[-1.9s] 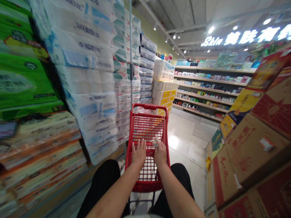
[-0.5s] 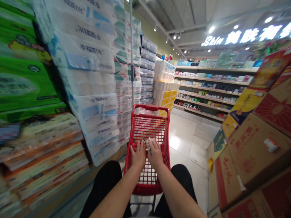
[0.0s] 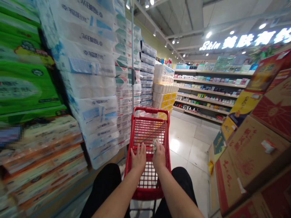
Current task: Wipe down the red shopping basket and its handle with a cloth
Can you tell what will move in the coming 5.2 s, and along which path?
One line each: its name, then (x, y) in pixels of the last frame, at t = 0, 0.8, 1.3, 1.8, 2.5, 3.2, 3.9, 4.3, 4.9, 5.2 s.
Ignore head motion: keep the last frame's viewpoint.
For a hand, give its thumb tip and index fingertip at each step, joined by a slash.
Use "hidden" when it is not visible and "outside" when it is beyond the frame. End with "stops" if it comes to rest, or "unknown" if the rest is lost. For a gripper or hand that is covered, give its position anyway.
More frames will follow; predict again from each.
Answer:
small whitish cloth: (155, 145) (156, 143) (152, 145) (155, 145) (151, 148) (155, 148) (151, 150) (149, 151) (153, 149) (154, 148)

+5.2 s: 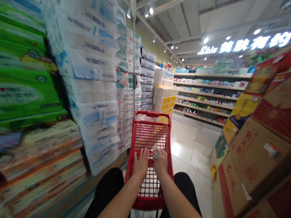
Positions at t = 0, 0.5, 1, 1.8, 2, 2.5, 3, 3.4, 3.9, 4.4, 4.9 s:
red shopping cart: (150, 158) (150, 158) (150, 159) (150, 159) (150, 159) (149, 159) (149, 159) (149, 159) (153, 158) (158, 152) (160, 149)
small whitish cloth: (155, 153) (153, 154) (152, 157) (154, 158) (156, 154) (165, 153) (165, 153) (166, 152) (167, 153) (165, 156) (157, 152)
left hand: (144, 161)/(149, 151) (144, 161)/(149, 151) (146, 162)/(150, 153) (145, 162)/(150, 152) (145, 163)/(149, 153) (147, 161)/(147, 150) (171, 192)/(169, 180) (168, 189)/(166, 178) (162, 178)/(160, 180) (156, 163)/(156, 168) (151, 162)/(148, 165)
right hand: (157, 160)/(153, 149) (157, 161)/(152, 150) (156, 163)/(151, 152) (159, 161)/(155, 150) (160, 161)/(156, 148) (168, 155)/(162, 147) (170, 156)/(164, 146) (169, 156)/(165, 147) (171, 158)/(167, 147) (166, 160)/(164, 150) (159, 159)/(156, 149)

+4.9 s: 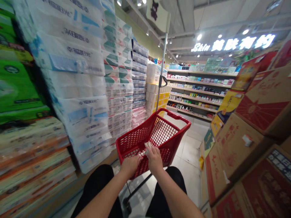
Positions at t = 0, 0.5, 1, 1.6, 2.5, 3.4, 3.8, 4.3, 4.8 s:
small whitish cloth: (148, 147) (143, 148) (144, 158) (140, 158) (135, 152) (141, 148) (144, 146) (139, 147) (147, 148)
left hand: (141, 158)/(139, 161) (137, 155)/(139, 155) (129, 153)/(131, 154) (128, 155)/(128, 157) (130, 151)/(130, 146) (138, 152)/(139, 142) (141, 148)/(144, 141) (136, 149)/(138, 144) (143, 150)/(147, 144)
right hand: (150, 154)/(146, 145) (146, 158)/(142, 149) (147, 163)/(141, 158) (142, 165)/(137, 157) (139, 155)/(134, 147) (158, 138)/(160, 140) (156, 143)/(160, 144) stops

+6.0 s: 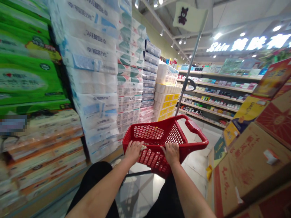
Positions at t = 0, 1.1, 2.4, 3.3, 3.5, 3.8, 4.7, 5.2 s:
small whitish cloth: (143, 148) (147, 152) (162, 153) (152, 151) (160, 154) (149, 155) (141, 156) (145, 153)
left hand: (139, 150)/(143, 142) (144, 154)/(146, 147) (158, 155)/(160, 145) (149, 153)/(152, 144) (157, 154)/(159, 144) (145, 154)/(150, 144) (138, 155)/(142, 144) (143, 154)/(146, 144)
right hand: (163, 146)/(166, 147) (168, 150)/(172, 151) (165, 150)/(168, 150) stops

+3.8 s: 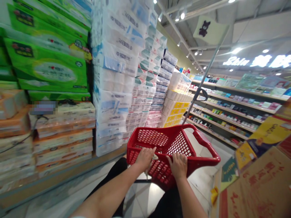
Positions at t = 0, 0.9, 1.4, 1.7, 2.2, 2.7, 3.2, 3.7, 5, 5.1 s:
small whitish cloth: (153, 159) (145, 157) (150, 155) (160, 160) (153, 159) (147, 156) (163, 160) (149, 159) (161, 167) (160, 167)
left hand: (150, 156)/(155, 148) (143, 156)/(148, 146) (147, 156)/(151, 146) (160, 160)/(163, 149) (151, 156)/(155, 149) (145, 154)/(148, 148) (162, 161)/(168, 153) (146, 156)/(152, 148) (165, 156)/(164, 155) (164, 156)/(163, 155)

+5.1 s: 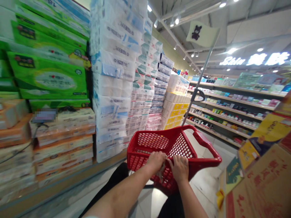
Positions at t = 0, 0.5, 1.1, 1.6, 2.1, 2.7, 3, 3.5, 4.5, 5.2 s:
small whitish cloth: (161, 170) (141, 163) (149, 167) (155, 169) (137, 164) (147, 168) (150, 170) (134, 165) (157, 168) (143, 167)
left hand: (165, 159)/(164, 158) (142, 155)/(143, 154) (153, 156)/(152, 156) (156, 158)/(158, 158) (137, 155)/(139, 153) (150, 156)/(150, 155) (152, 158)/(155, 156) (134, 156)/(137, 152) (155, 158)/(158, 157) (145, 156)/(148, 152)

